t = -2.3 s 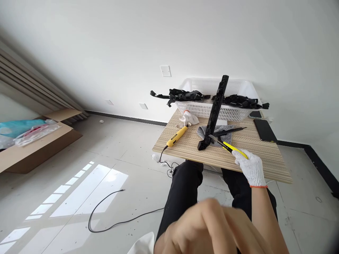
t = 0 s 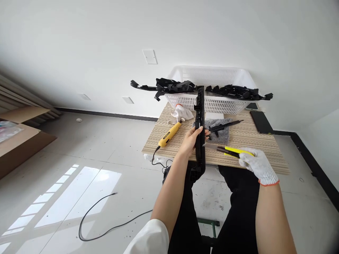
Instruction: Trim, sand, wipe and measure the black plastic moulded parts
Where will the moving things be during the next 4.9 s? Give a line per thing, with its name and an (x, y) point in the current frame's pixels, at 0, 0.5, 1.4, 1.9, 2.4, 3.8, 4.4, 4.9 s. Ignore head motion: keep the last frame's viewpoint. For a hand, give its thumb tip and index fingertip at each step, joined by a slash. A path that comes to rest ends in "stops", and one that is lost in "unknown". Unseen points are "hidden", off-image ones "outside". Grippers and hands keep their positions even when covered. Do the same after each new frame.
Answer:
long black plastic moulded part: (200, 133) (203, 147) (217, 155) (211, 155) (204, 153) (210, 153) (213, 152) (211, 153)
yellow and black utility knife: (232, 151) (232, 149) (251, 144) (249, 140) (247, 143) (230, 161) (244, 151) (239, 140)
left hand: (203, 126)/(205, 127) (207, 125)/(209, 129) (224, 140)/(226, 139) (217, 133)/(219, 132) (212, 135)/(211, 135) (211, 125)/(205, 120) (215, 118)/(209, 117) (208, 138)/(207, 136)
right hand: (237, 154)/(237, 153) (240, 151)/(240, 151) (256, 149)/(254, 150) (254, 146)/(252, 149) (252, 148)/(254, 151) (243, 159)/(243, 160) (253, 155)/(252, 156) (249, 143)/(251, 151)

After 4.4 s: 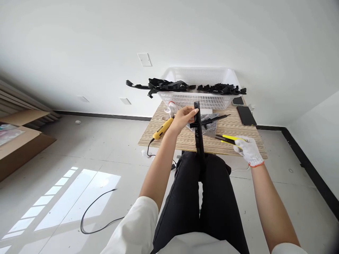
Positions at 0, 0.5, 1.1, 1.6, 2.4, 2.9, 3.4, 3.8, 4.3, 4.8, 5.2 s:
long black plastic moulded part: (199, 140) (197, 141) (201, 147) (201, 146) (202, 133) (203, 127) (192, 131) (196, 130) (209, 130) (204, 130) (196, 128)
yellow and black utility knife: (227, 139) (222, 129) (224, 129) (227, 128) (228, 128) (228, 128) (231, 137) (231, 138) (232, 146) (235, 146) (235, 145)
left hand: (198, 109)/(195, 110) (193, 127)/(194, 127) (205, 135)/(204, 137) (203, 135)/(203, 136) (204, 123)/(206, 121) (205, 119)/(209, 118) (194, 124)/(196, 120) (198, 124)/(199, 126) (216, 123)/(215, 124) (205, 129)/(208, 131) (201, 139)/(205, 138)
right hand: (233, 141)/(233, 143) (229, 131)/(232, 139) (234, 130)/(232, 139) (234, 130)/(234, 138) (236, 131)/(236, 138) (236, 132)/(239, 141) (238, 139)/(241, 142) (237, 140)/(239, 143) (241, 147)/(242, 147) (242, 146)/(244, 147) (243, 146)/(245, 147)

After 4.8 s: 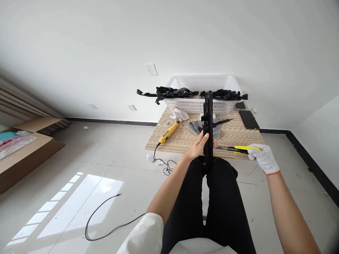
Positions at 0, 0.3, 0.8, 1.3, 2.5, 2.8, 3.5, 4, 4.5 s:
long black plastic moulded part: (209, 134) (201, 132) (211, 134) (213, 136) (204, 141) (206, 140) (198, 112) stops
yellow and black utility knife: (239, 149) (240, 148) (242, 147) hidden (242, 135) (239, 139) (232, 135) (217, 131) (217, 133)
left hand: (210, 133)/(213, 135) (206, 143)/(210, 142) (215, 157)/(215, 156) (215, 161)/(216, 158) (204, 148)/(208, 152) (204, 150)/(207, 155) (200, 136)/(196, 129) (201, 135)/(199, 132) (201, 135)/(199, 133)

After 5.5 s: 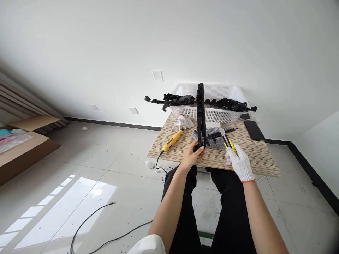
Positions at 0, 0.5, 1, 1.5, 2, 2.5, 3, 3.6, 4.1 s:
yellow and black utility knife: (228, 143) (229, 144) (231, 142) (220, 153) (224, 150) (218, 153) (220, 154) (222, 154) (220, 156)
left hand: (204, 146)/(201, 139) (204, 146)/(201, 138) (203, 144)/(200, 137) (203, 145)/(202, 140) (205, 148)/(203, 142) (206, 149)/(202, 145) (200, 143)/(203, 147) (199, 143)/(204, 145) (195, 140)/(204, 145)
right hand: (228, 148)/(226, 143) (227, 150)/(225, 145) (230, 147)/(228, 142) (225, 152)/(223, 148) (229, 148)/(228, 143) (224, 155)/(222, 147) (223, 157)/(222, 151) stops

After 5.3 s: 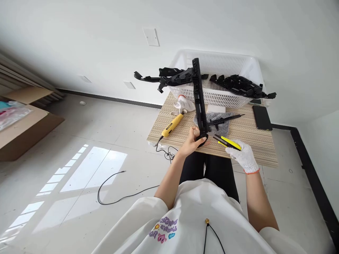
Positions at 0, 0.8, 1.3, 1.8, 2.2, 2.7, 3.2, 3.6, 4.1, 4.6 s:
long black plastic moulded part: (200, 103) (201, 123) (198, 132) (198, 134) (198, 137) (198, 146) (193, 149) (193, 149) stops
yellow and black utility knife: (225, 142) (222, 146) (220, 148) (220, 147) (221, 145) (221, 146) (218, 146) (213, 150) (215, 147) (217, 144)
left hand: (206, 138)/(199, 131) (204, 134)/(202, 131) (202, 133)/(200, 132) (203, 133)/(200, 133) (203, 134)/(201, 133) (203, 134)/(201, 135) (199, 132)/(198, 131) (198, 121)/(195, 113) (202, 112)/(200, 111) (202, 106)/(203, 112)
right hand: (226, 148)/(226, 141) (223, 151)/(221, 145) (223, 151)/(221, 145) (223, 150)/(222, 145) (223, 150)/(222, 144) (222, 151)/(222, 145) (219, 153)/(217, 147) (218, 151)/(217, 146) (221, 148)/(219, 144) (223, 146)/(222, 143)

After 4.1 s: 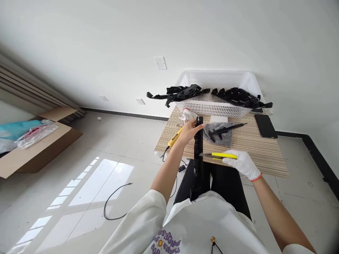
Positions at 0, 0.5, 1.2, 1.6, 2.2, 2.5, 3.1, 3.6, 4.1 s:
long black plastic moulded part: (199, 158) (200, 159) (202, 162) (192, 170) (201, 152) (201, 156) (201, 159) (199, 162) (200, 164)
yellow and black utility knife: (219, 156) (222, 152) (227, 142) (225, 141) (231, 137) (223, 145) (223, 143) (221, 142) (221, 146)
left hand: (205, 123)/(204, 121) (204, 117)/(206, 122) (210, 121)/(210, 121) (210, 133)/(211, 135) (198, 115)/(202, 112) (201, 120)/(203, 121) (203, 126)/(201, 125) (200, 130)/(198, 128) (201, 131)/(202, 126)
right hand: (225, 156)/(224, 153) (227, 154)/(227, 151) (229, 146)/(231, 143) (226, 145)/(228, 143) (229, 146)/(229, 142) (225, 151)/(225, 144) (223, 151)/(222, 144) (222, 151)/(222, 145) (223, 154)/(224, 148)

